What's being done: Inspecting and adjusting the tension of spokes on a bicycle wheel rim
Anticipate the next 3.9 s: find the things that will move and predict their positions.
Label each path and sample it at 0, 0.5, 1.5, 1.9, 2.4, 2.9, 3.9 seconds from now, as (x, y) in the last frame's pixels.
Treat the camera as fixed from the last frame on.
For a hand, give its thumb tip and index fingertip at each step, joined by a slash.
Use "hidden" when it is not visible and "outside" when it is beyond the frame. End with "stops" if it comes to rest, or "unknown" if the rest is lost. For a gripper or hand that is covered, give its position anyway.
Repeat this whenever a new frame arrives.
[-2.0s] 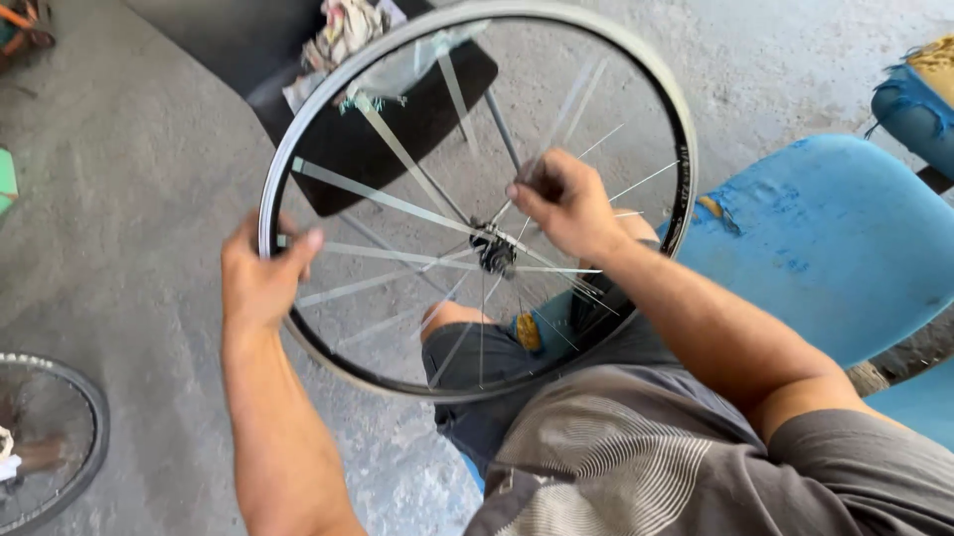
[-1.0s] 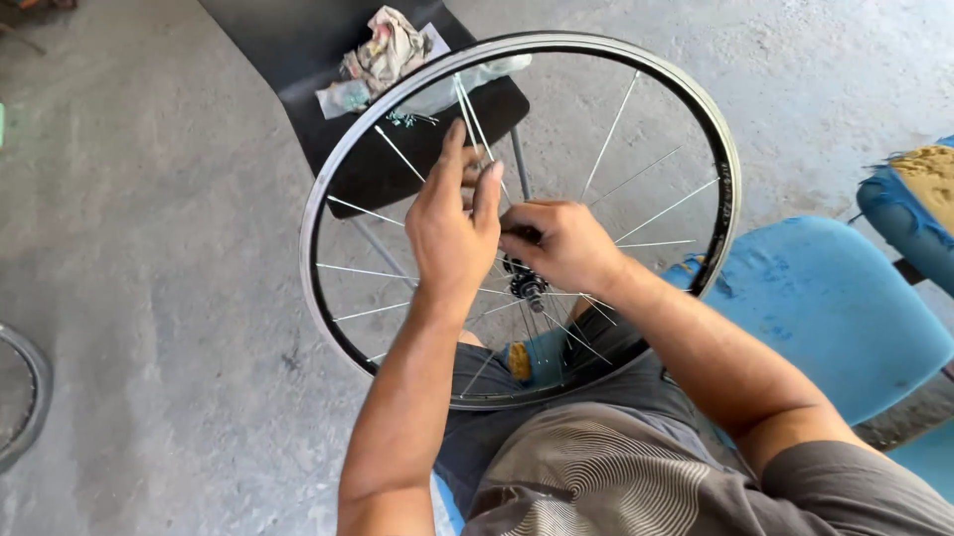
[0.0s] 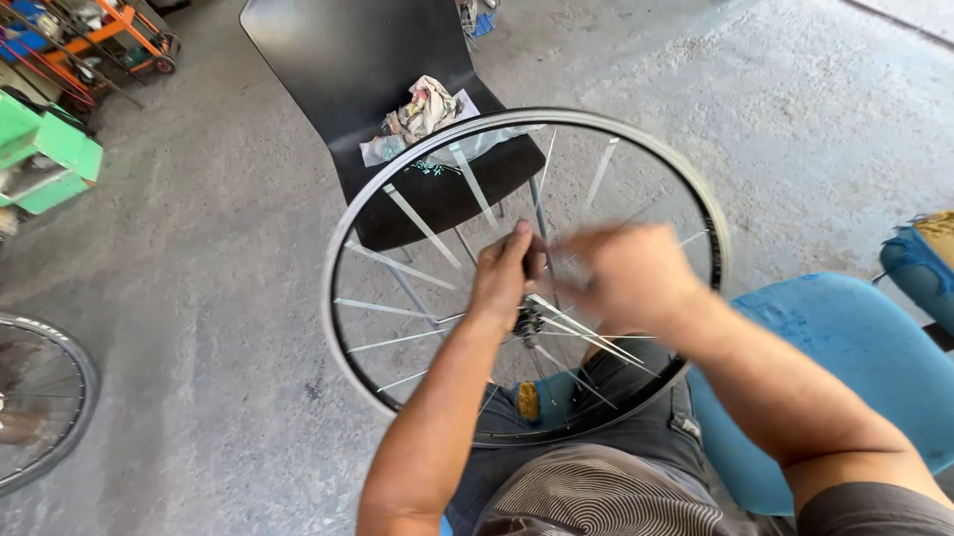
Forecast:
black and silver bicycle wheel: (526, 298) (400, 310) (367, 307) (402, 316) (468, 317) (472, 318) (445, 336)
left hand: (520, 223)/(545, 246) (367, 254)/(394, 275) (339, 278)/(364, 297) (384, 264)/(408, 287) (482, 249)/(498, 281) (489, 251)/(504, 286) (466, 256)/(478, 287)
right hand: (550, 283)/(563, 256) (497, 157)/(486, 167) (458, 164)/(456, 169) (523, 120)/(520, 117) (680, 381)/(680, 385) (718, 334)/(715, 321) (459, 138)/(442, 129)

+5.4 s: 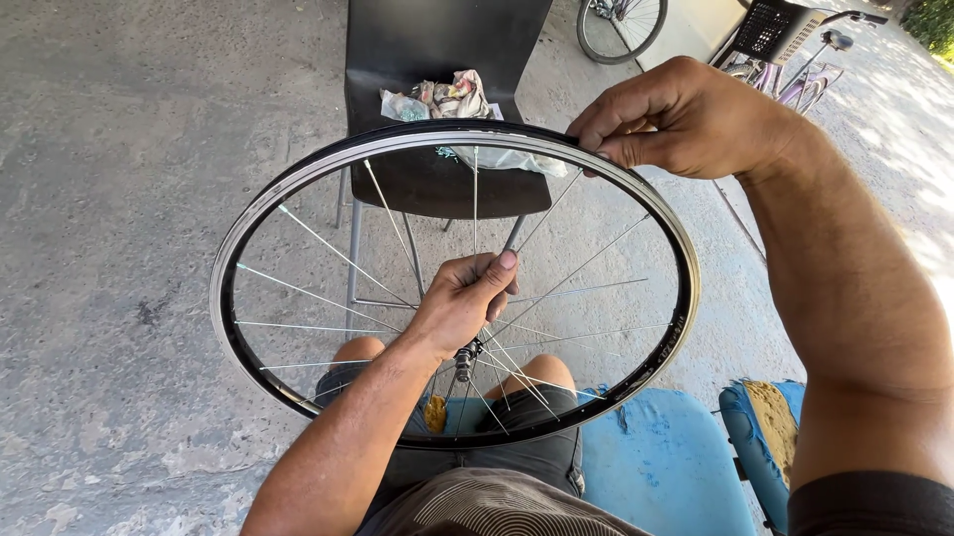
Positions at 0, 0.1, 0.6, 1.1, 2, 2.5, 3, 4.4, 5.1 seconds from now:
left hand: (510, 259)/(509, 297) (510, 258)/(509, 297) (508, 258)/(504, 297) (507, 257)/(504, 298) (542, 209)/(526, 167) (551, 153)/(558, 166) (561, 160)/(559, 157) (546, 162)/(549, 160) (548, 162)/(545, 167)
right hand: (606, 159)/(578, 141) (603, 157)/(577, 141) (599, 157)/(576, 142) (598, 158)/(575, 142) (580, 151)/(563, 133) (583, 144)/(567, 136) (583, 148)/(567, 134) (570, 146)/(556, 132) (571, 146)/(557, 129)

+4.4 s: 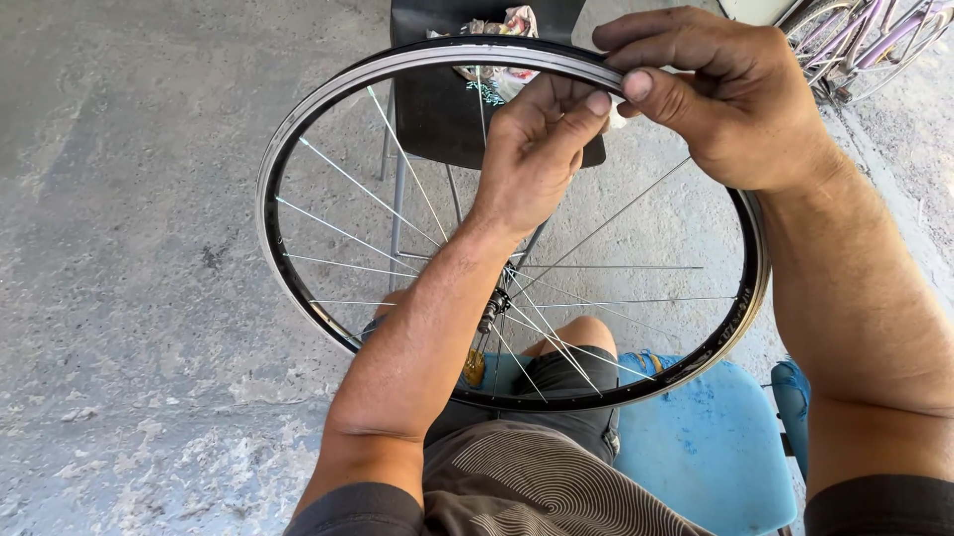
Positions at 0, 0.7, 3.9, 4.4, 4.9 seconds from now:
black and silver bicycle wheel: (507, 268) (508, 267) (584, 275) (561, 284) (551, 272)
left hand: (599, 104)/(602, 103) (601, 104)/(597, 111) (523, 109)/(524, 98) (511, 129)/(508, 129) (542, 203)/(540, 211)

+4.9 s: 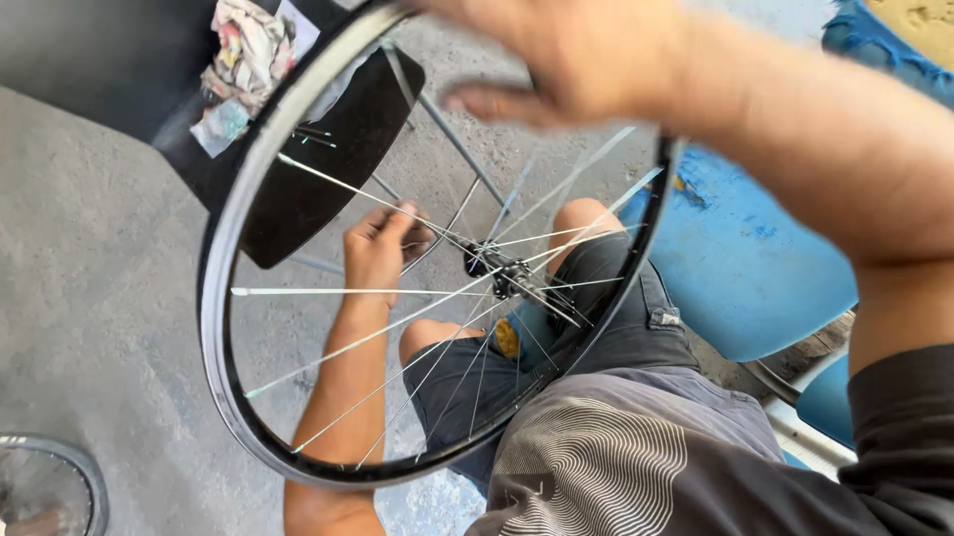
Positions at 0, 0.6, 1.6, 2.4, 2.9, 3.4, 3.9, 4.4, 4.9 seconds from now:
black and silver bicycle wheel: (477, 253) (464, 239) (435, 272) (427, 290) (421, 289) (339, 363) (272, 365) (289, 345) (357, 327)
left hand: (408, 208)/(415, 214) (213, 197)/(271, 183) (291, 260)/(264, 239) (368, 222)/(340, 167) (344, 192)/(373, 187) (283, 308)/(350, 302) (207, 371)/(264, 364) (245, 325)/(294, 324) (317, 270)/(373, 288)

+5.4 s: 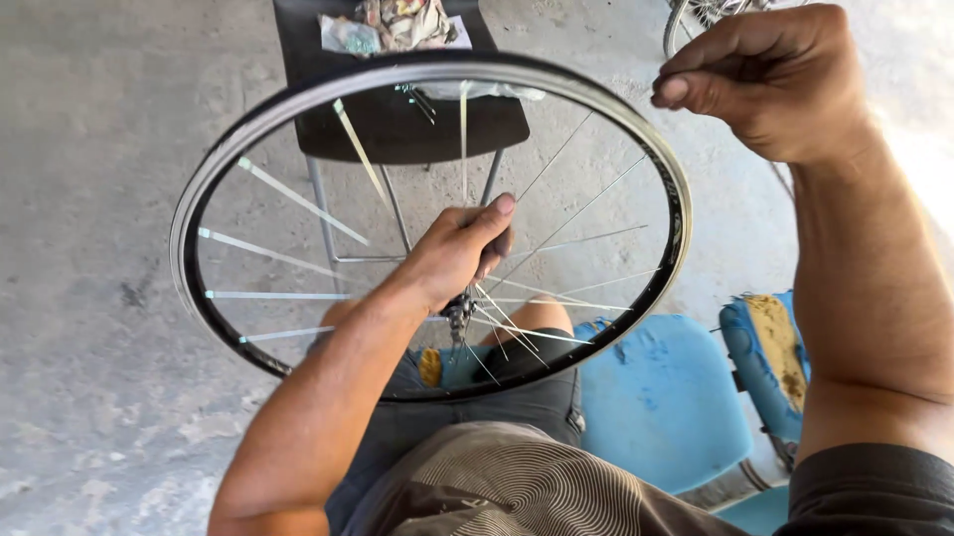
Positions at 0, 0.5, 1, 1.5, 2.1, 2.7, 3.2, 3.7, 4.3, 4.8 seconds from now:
black and silver bicycle wheel: (450, 271) (402, 263) (356, 204) (290, 178) (304, 173) (403, 236) (421, 263) (416, 265) (407, 263) (405, 269)
small teal spoke nipple: hidden hidden hidden hidden hidden (506, 12) hidden hidden hidden (557, 90)
left hand: (509, 201)/(505, 254) (398, 173)/(410, 230) (261, 140)/(297, 193) (191, 160)/(238, 206) (264, 146)/(300, 188) (447, 164)/(449, 219) (496, 185)/(486, 243) (491, 186)/(483, 245) (501, 165)/(523, 189) (489, 161)/(501, 208)

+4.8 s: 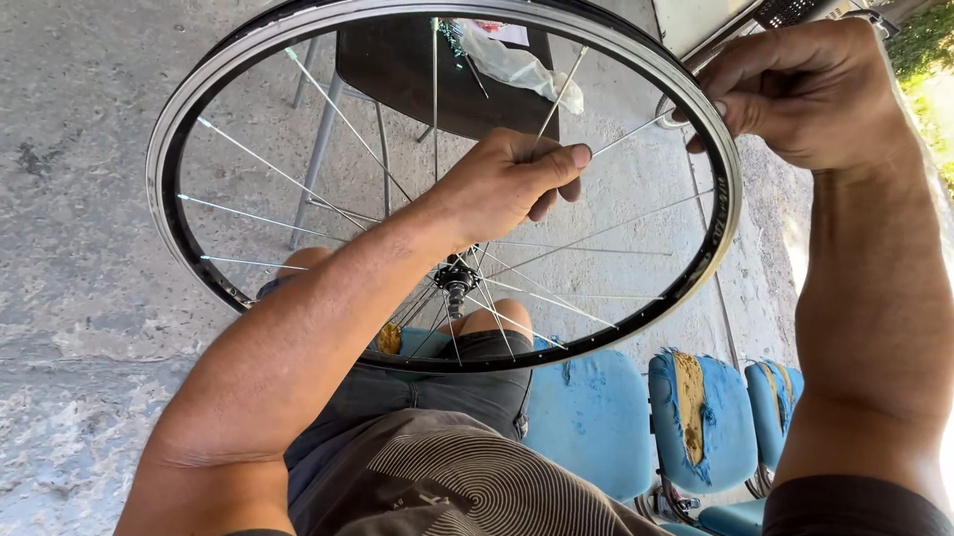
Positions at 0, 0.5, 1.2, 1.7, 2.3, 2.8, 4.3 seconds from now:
black and silver bicycle wheel: (452, 235) (449, 233) (448, 242) (449, 239) (454, 239) (453, 238) (437, 220)
small teal spoke nipple: (674, 109) (691, 121) (698, 122) (699, 124) (706, 139) (705, 139) hidden
left hand: (588, 155)/(576, 204) (596, 163)/(572, 214) (596, 162)/(571, 212) (598, 165)/(575, 212) (607, 175)/(580, 223) (606, 174)/(578, 222) (579, 200)/(571, 142)
right hand: (715, 115)/(704, 89) (710, 102)/(704, 83) (720, 116)/(724, 93) (721, 123)/(724, 92) (731, 139)/(732, 110) (729, 137)/(729, 107) (740, 139)/(706, 98)

